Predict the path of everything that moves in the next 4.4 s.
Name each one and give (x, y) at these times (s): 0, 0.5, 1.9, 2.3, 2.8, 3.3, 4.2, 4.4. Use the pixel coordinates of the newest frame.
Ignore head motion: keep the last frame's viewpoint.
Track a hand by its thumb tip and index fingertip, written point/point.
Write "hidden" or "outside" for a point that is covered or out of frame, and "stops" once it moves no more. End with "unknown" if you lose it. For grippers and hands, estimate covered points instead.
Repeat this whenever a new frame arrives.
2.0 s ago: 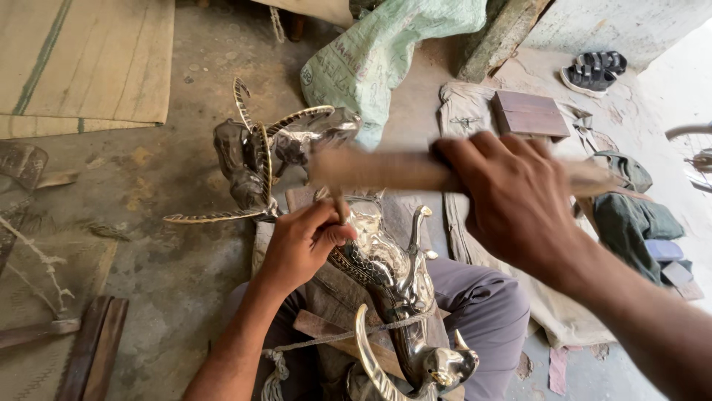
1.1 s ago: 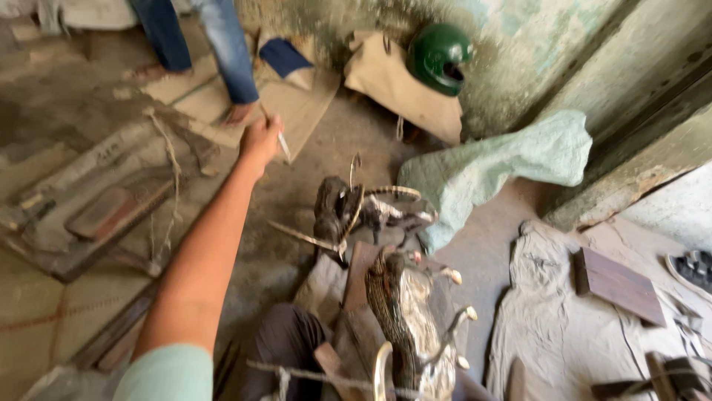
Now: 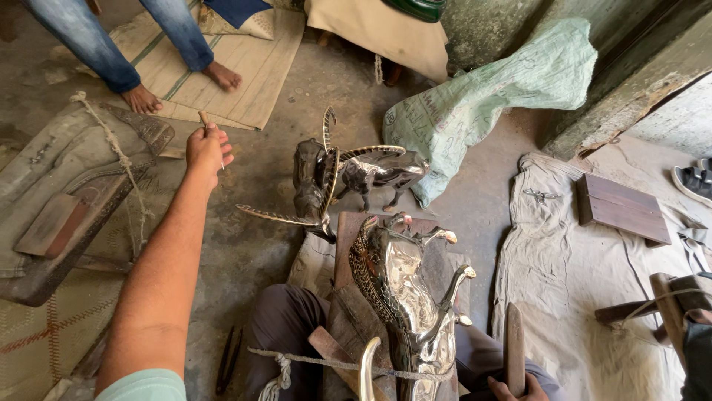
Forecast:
long wooden mallet stick: (515, 359) (514, 364) (577, 343) (607, 330) (624, 289) (510, 177) (346, 166) (368, 155)
small engraving chisel: (211, 136) (266, 148) (410, 242) (431, 268) (391, 229) (367, 218) (357, 235) (357, 234)
left hand: (220, 86)/(236, 107) (290, 127)/(289, 140) (410, 267)/(417, 242) (410, 252)/(447, 259) (400, 245)/(395, 230) (380, 240)/(376, 226) (372, 243)/(365, 237) (373, 241)/(367, 237)
right hand: (472, 359)/(506, 347) (479, 367)/(511, 361) (532, 360)/(558, 341) (559, 330)/(611, 308) (577, 305)/(617, 279) (515, 173)/(496, 153) (354, 154)/(346, 142) (364, 147)/(349, 135)

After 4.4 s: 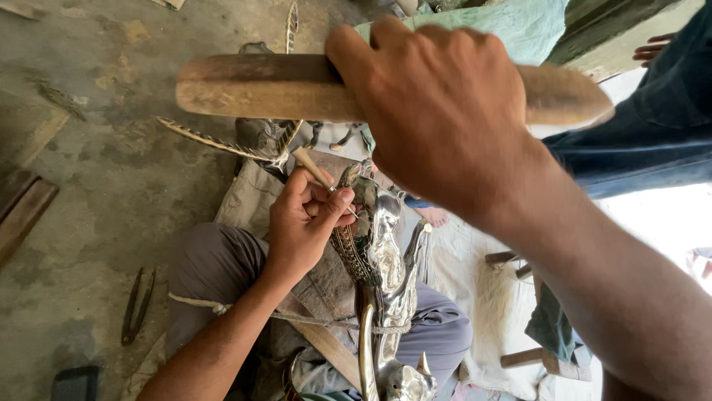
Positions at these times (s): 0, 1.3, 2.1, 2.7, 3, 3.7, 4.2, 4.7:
long wooden mallet stick: (384, 91) (508, 239) (547, 229) (454, 107) (482, 101) (406, 77) (488, 135) (550, 262)
small engraving chisel: (324, 180) (387, 217) (357, 176) (350, 176) (333, 182) (333, 181) (369, 180) (403, 226)
left hand: (344, 191)/(333, 185) (375, 218)/(407, 210) (370, 202)/(364, 176) (368, 200)/(358, 185) (357, 201)/(342, 190) (360, 196)/(344, 189) (379, 207)/(373, 192) (382, 226)/(416, 217)
right hand: (382, 79)/(364, 55) (523, 246)/(537, 207) (530, 231)/(557, 193) (473, 112)/(444, 96) (435, 92)/(423, 91) (443, 67)/(413, 47) (521, 144)/(498, 129) (524, 258)/(549, 233)

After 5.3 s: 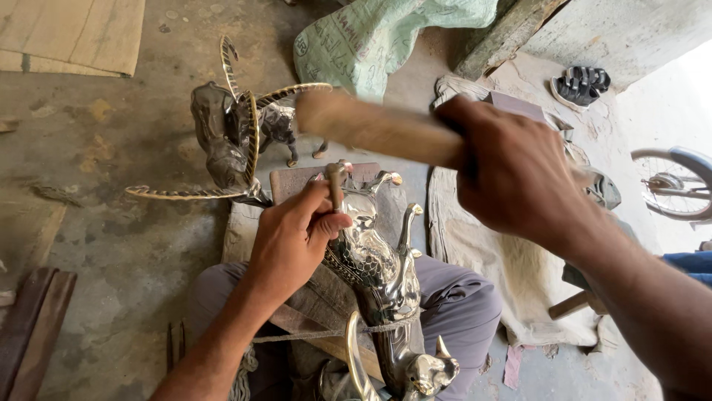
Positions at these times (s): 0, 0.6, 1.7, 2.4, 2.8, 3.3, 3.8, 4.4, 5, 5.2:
long wooden mallet stick: (445, 145) (474, 149) (483, 280) (501, 228) (490, 186) (470, 200) (494, 212) (486, 209) (466, 299) (458, 310)
small engraving chisel: (336, 197) (313, 208) (388, 244) (355, 218) (330, 216) (320, 222) (337, 223) (344, 219) (386, 270) (388, 294)
left hand: (348, 218)/(341, 191) (336, 212)/(321, 208) (357, 230)/(388, 234) (350, 230)/(367, 203) (345, 231)/(331, 223) (337, 236)/(326, 224) (350, 237)/(337, 229) (356, 241)/(346, 224) (358, 256)/(382, 251) (365, 266)/(388, 266)
right hand: (467, 149)/(448, 126) (465, 136)/(450, 125) (473, 286)/(492, 260) (485, 241)/(502, 217) (501, 197)/(510, 167) (467, 189)/(456, 171) (516, 215)/(512, 181) (492, 216)/(486, 189) (463, 298)/(484, 280) (452, 301)/(484, 292)

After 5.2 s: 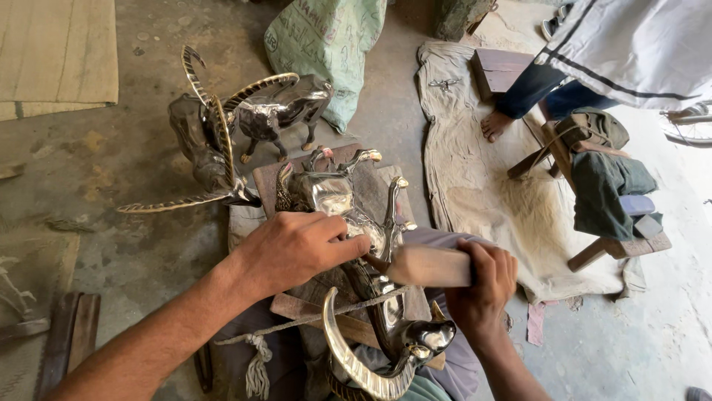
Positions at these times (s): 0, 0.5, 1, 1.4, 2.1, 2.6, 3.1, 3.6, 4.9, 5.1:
long wooden mallet stick: (451, 267) (509, 241) (482, 206) (450, 192) (379, 141) (337, 118) (334, 140) (392, 195) (489, 189) (485, 242)
small engraving chisel: (372, 261) (288, 191) (329, 199) (340, 204) (292, 213) (277, 227) (251, 219) (224, 211) (242, 236) (209, 279)
left hand: (345, 237)/(367, 233) (303, 207)/(293, 195) (327, 214)/(332, 189) (323, 213)/(340, 194) (308, 216)/(297, 210) (298, 225)/(287, 224) (309, 246)/(297, 237) (271, 221)/(254, 214) (278, 238)/(263, 229) (234, 279)/(219, 271)
right hand: (445, 260)/(473, 245) (478, 244)/(506, 232) (450, 222)/(471, 188) (462, 197)/(454, 160) (358, 131)/(331, 117) (248, 147)/(230, 128) (233, 213)/(188, 182) (429, 179)/(402, 162) (502, 194)/(502, 168) (462, 258)/(482, 248)

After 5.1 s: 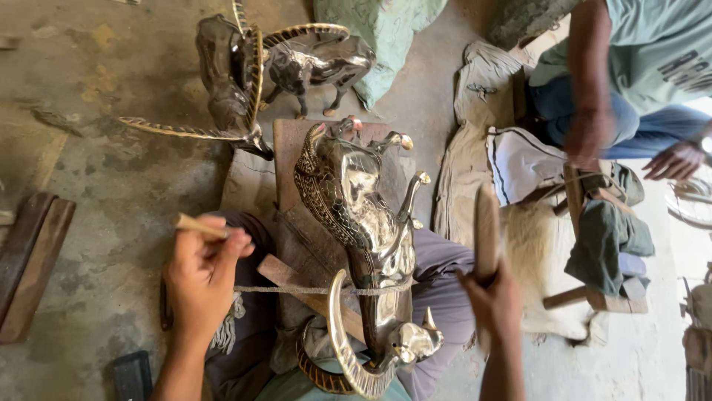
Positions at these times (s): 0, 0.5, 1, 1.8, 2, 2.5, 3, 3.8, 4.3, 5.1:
long wooden mallet stick: (486, 265) (443, 360) hidden hidden hidden (424, 390) (482, 316) (457, 271) (447, 248) (386, 145)
small engraving chisel: (211, 229) (244, 270) (267, 339) (182, 359) (198, 312) (338, 217) (369, 239) (362, 237) (353, 225) (298, 219)
shiny engraved metal ibex figurine: (358, 221) (358, 221) (369, 265) (333, 286) (336, 278) stops
left hand: (238, 237)/(224, 224) (269, 283)/(257, 264) (297, 371)/(289, 319) (204, 378)/(201, 346) (223, 316)/(218, 297) (351, 240)/(342, 211) (362, 257)/(380, 228) (348, 243)/(365, 232) (348, 244)/(354, 218) (318, 226)/(299, 224)
right hand: (459, 274)/(480, 270) (443, 301)/(441, 286) (404, 353)/(404, 365) (409, 393)/(402, 372) (429, 311)/(426, 301) (408, 345)/(416, 324) (454, 347)/(484, 312) (428, 302)/(446, 273) (435, 283)/(448, 251) (421, 170)/(403, 127)

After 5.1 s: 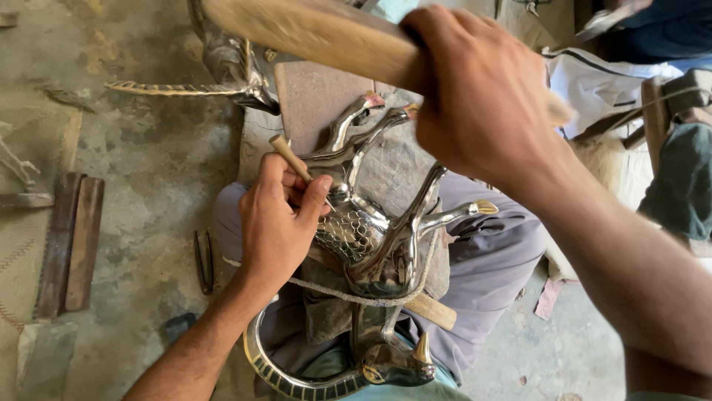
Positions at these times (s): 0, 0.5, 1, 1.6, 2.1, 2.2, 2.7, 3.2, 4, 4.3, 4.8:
long wooden mallet stick: (395, 61) (446, 101) (494, 186) (448, 91) (500, 215) (500, 240) (491, 255) (496, 241) (515, 235) (494, 214) (507, 255)
small engraving chisel: (301, 170) (343, 158) (372, 182) (333, 165) (385, 193) (388, 202) (395, 223) (378, 176) (423, 183) (416, 172) (418, 200)
left hand: (326, 178)/(304, 177) (356, 182)/(346, 170) (369, 193)/(375, 169) (350, 185)/(334, 177) (381, 216)/(381, 191) (381, 218)/(389, 195) (363, 209)/(403, 214) (383, 196)/(382, 178) (406, 204)/(411, 183) (403, 198)/(408, 172) (386, 198)/(424, 197)
right hand: (444, 91)/(415, 32) (489, 128)/(466, 102) (516, 193)/(507, 158) (484, 126)/(468, 70) (502, 237)/(515, 194) (506, 261)/(521, 225) (487, 265)/(510, 240) (500, 265)/(513, 225) (486, 262)/(506, 232) (490, 240)/(510, 206) (477, 277)/(502, 248)

